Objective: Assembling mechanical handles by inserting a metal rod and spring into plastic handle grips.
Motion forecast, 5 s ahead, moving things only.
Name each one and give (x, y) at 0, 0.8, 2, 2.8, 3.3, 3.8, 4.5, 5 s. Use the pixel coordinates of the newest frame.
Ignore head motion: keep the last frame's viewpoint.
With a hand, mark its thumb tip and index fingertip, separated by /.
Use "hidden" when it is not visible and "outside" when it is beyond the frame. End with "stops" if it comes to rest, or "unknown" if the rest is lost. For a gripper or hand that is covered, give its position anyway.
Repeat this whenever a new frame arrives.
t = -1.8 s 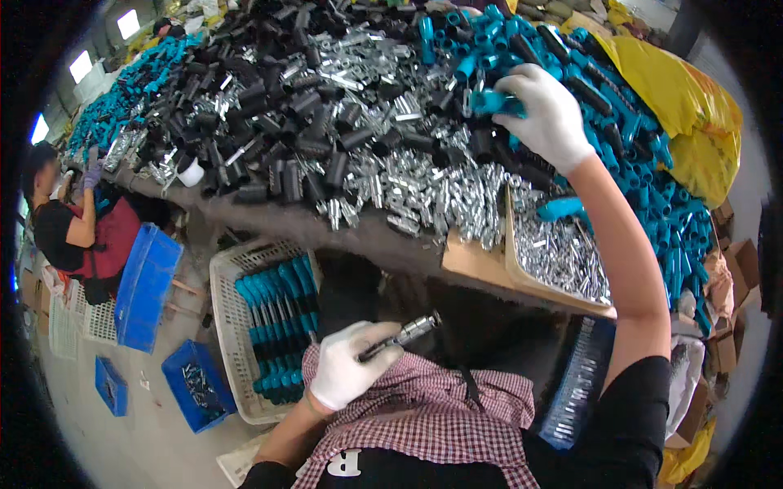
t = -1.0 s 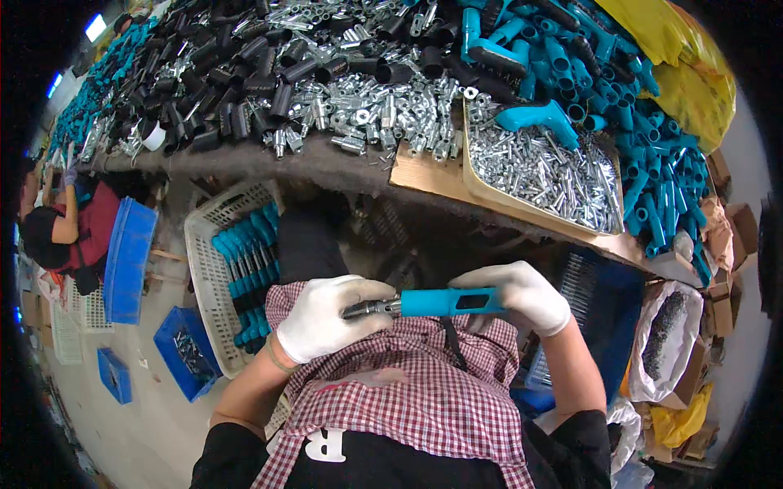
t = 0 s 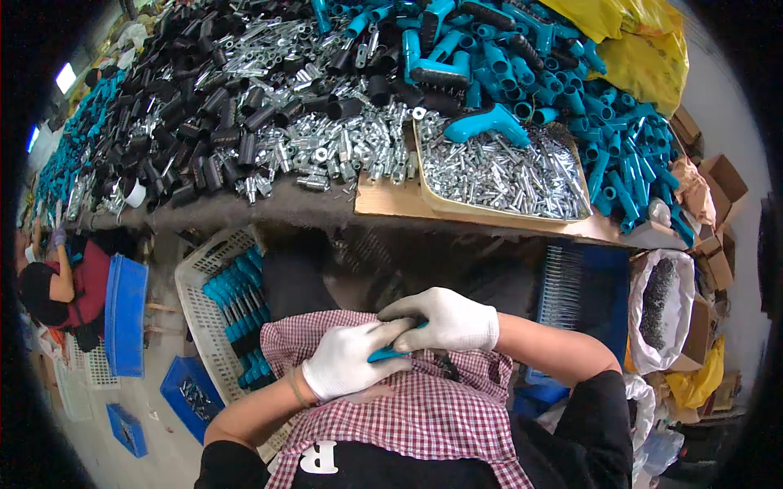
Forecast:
teal slotted barrel housing: (391, 351) (387, 316) (384, 339) (370, 336) (375, 341) (390, 326) (404, 337) (403, 337)
small metal pin: hidden hidden (364, 297) hidden hidden (430, 283) hidden hidden
left hand: (401, 372)/(403, 334) (380, 344)/(374, 306) (384, 361)/(377, 327) (386, 354)/(382, 321) (390, 349)/(384, 325) (387, 352)/(382, 321) (397, 368)/(394, 326) (397, 367)/(393, 328)
right hand: (400, 346)/(387, 315) (480, 188)/(477, 177) (377, 289)/(374, 290) (396, 337)/(393, 330) (404, 337)/(406, 332) (442, 285)/(438, 279) (409, 334)/(400, 321) (401, 335)/(396, 326)

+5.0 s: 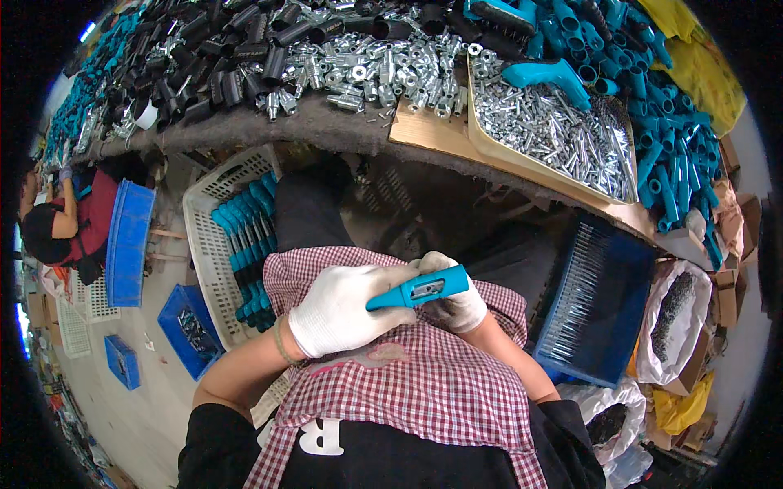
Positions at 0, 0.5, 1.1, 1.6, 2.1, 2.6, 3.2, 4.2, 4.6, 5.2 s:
teal slotted barrel housing: (421, 289) (420, 294) (418, 291) (424, 269) (423, 221) (426, 214) (418, 215) (425, 245) (412, 248) (406, 243)
long metal rod: hidden hidden hidden hidden hidden (641, 137) (499, 171) hidden hidden hidden
left hand: (410, 321)/(414, 276) (405, 324)/(414, 280) (405, 322)/(412, 283) (387, 290)/(402, 272) (401, 264)/(399, 244) (403, 259)/(398, 220) (396, 259)/(387, 215) (398, 283)/(403, 230) (395, 281)/(396, 234) (396, 276)/(391, 230)
right hand: (418, 285)/(415, 275) (421, 280)/(416, 257) (420, 297)/(416, 267) (486, 280)/(462, 231) (625, 173)/(636, 175) (642, 170)/(650, 157) (501, 238)/(518, 185) (559, 144)/(564, 136) (530, 129)/(532, 123) (543, 127)/(542, 122)

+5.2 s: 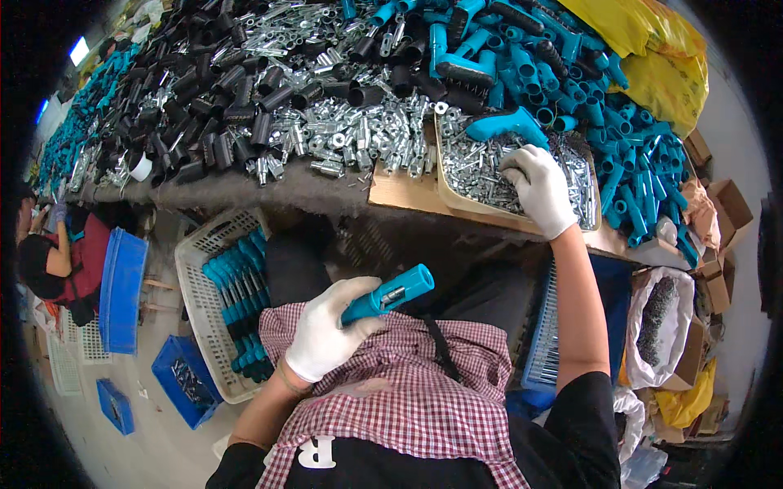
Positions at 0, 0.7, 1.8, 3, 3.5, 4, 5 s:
teal slotted barrel housing: (389, 295) (396, 293) (400, 319) (396, 316) (390, 310) (387, 319) (406, 296)
left hand: (383, 325)/(375, 284) (384, 319)/(379, 280) (393, 332)/(406, 280) (391, 330)/(403, 276) (374, 330)/(382, 275) (379, 334)/(392, 277) (383, 326)/(389, 292)
right hand: (505, 174)/(505, 169) (506, 209)/(501, 211) (418, 310)/(417, 302) (413, 307)/(412, 299) (407, 298)/(407, 293) (404, 323)/(406, 314) (475, 182)/(484, 171)

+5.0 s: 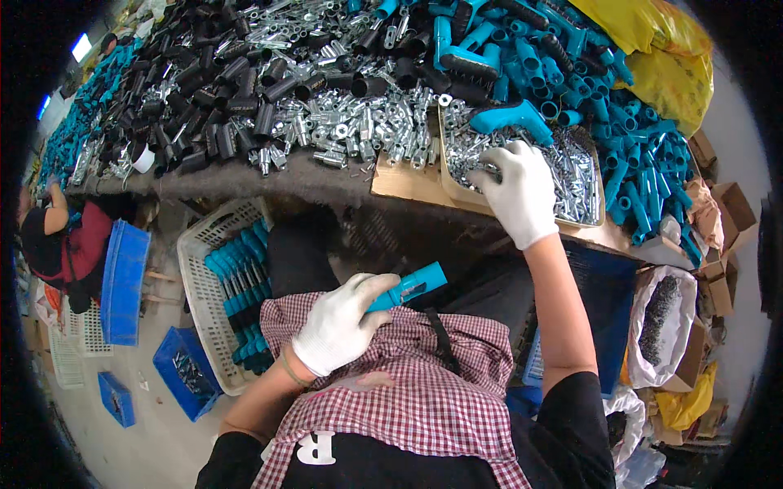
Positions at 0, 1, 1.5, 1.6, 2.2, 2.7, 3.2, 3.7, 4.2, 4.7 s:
steel cylinder core: hidden (341, 324) (342, 317) (342, 315) (295, 310) (250, 320) (258, 322) (345, 342) (366, 346) (365, 341)
teal slotted barrel housing: (407, 287) (371, 252) (363, 236) (363, 244) (298, 239) (231, 255) (253, 253) (366, 296) (387, 309) (382, 303)
black grip sleeve: hidden hidden hidden hidden hidden (215, 127) (258, 172) (376, 246) (406, 263) (401, 262)
left hand: (384, 317)/(390, 283) (360, 285)/(359, 252) (355, 275)/(345, 239) (353, 277)/(351, 246) (283, 264)/(304, 242) (213, 275)/(239, 255) (229, 274)/(263, 252) (345, 282)/(370, 274) (375, 282)/(399, 282) (376, 277)/(395, 278)
right hand: (479, 174)/(488, 163) (476, 177)/(478, 171) (366, 255)/(381, 245) (364, 260)/(384, 247) (278, 252)/(303, 223) (218, 136)/(222, 121) (255, 158)/(266, 137) (381, 252)/(371, 207) (424, 268)/(404, 224) (406, 264)/(406, 223)

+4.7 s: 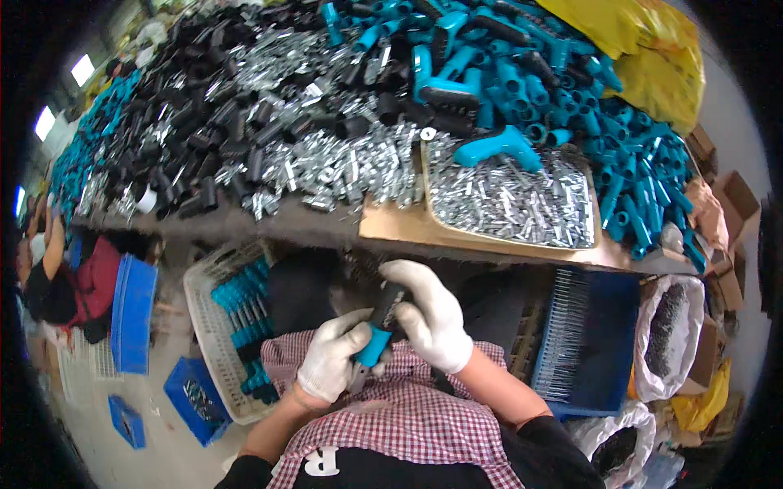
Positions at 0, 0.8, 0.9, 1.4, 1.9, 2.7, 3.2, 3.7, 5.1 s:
teal slotted barrel housing: (374, 344) (394, 313) (393, 316) (364, 335) (374, 322) (368, 329) (338, 358) (314, 389) (306, 346)
black grip sleeve: (389, 306) (402, 313) (399, 314) (391, 327) (382, 320) (376, 325) (362, 352) (355, 382) (321, 332)
teal pistol-grip handle: (502, 144) (502, 144) (502, 144) (502, 144) (507, 152) (453, 232) (439, 338) (425, 331) (382, 298)
left hand: (366, 321)/(387, 318) (403, 339)/(389, 293) (404, 342)/(388, 295) (390, 352)/(384, 302) (388, 350)/(371, 297) (383, 356)/(364, 306) (354, 373)/(351, 327) (337, 393)/(352, 389) (341, 353)/(324, 318)
right hand: (392, 309)/(392, 268) (552, 205)/(563, 200) (555, 201)/(565, 197) (405, 306)/(401, 295) (512, 149)/(500, 131) (431, 255)/(459, 209) (423, 367)/(403, 323) (411, 384)/(383, 384) (443, 289)/(413, 274)

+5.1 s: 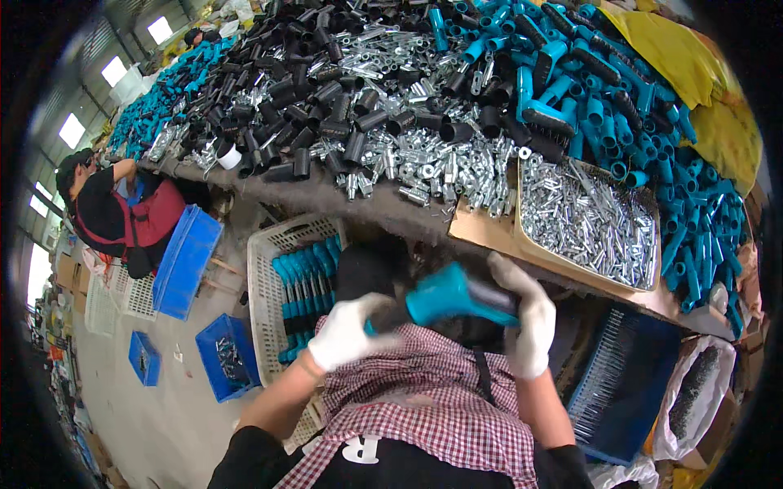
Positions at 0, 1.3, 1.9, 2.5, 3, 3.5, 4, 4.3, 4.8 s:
steel cylinder core: hidden (439, 275) (424, 301) (433, 333) (422, 321) (432, 338) (441, 361) (432, 308) (447, 330)
teal slotted barrel housing: (373, 326) (452, 313) (450, 321) (461, 344) (460, 344) (460, 345) (464, 341) (466, 339) (470, 335)
black grip sleeve: (390, 317) (461, 350) hidden hidden (513, 346) (516, 344) (518, 343) (520, 342) hidden
teal pistol-grip handle: (458, 295) (469, 380) (519, 337) (525, 348) (551, 341) (523, 344) (545, 344) (558, 343) (527, 332)
threaded metal nozzle fitting: hidden (357, 188) (399, 289) (407, 324) (398, 313) (404, 329) (418, 358) (403, 297) hidden
left hand: (401, 341)/(392, 305) (361, 206)/(348, 175) (387, 279)/(395, 281) (409, 330)/(412, 316) (400, 304)/(402, 312) (405, 344)/(417, 323) (422, 368)/(422, 356) (415, 293)/(416, 296) (427, 325)/(429, 317)
right hand: (519, 295)/(491, 278) (445, 324)/(440, 318) (433, 331)/(434, 289) (434, 352)/(439, 325) (436, 341)/(442, 316) (435, 362)/(433, 336) (450, 378)/(439, 372) (435, 326)/(454, 316) (442, 353)/(444, 330)

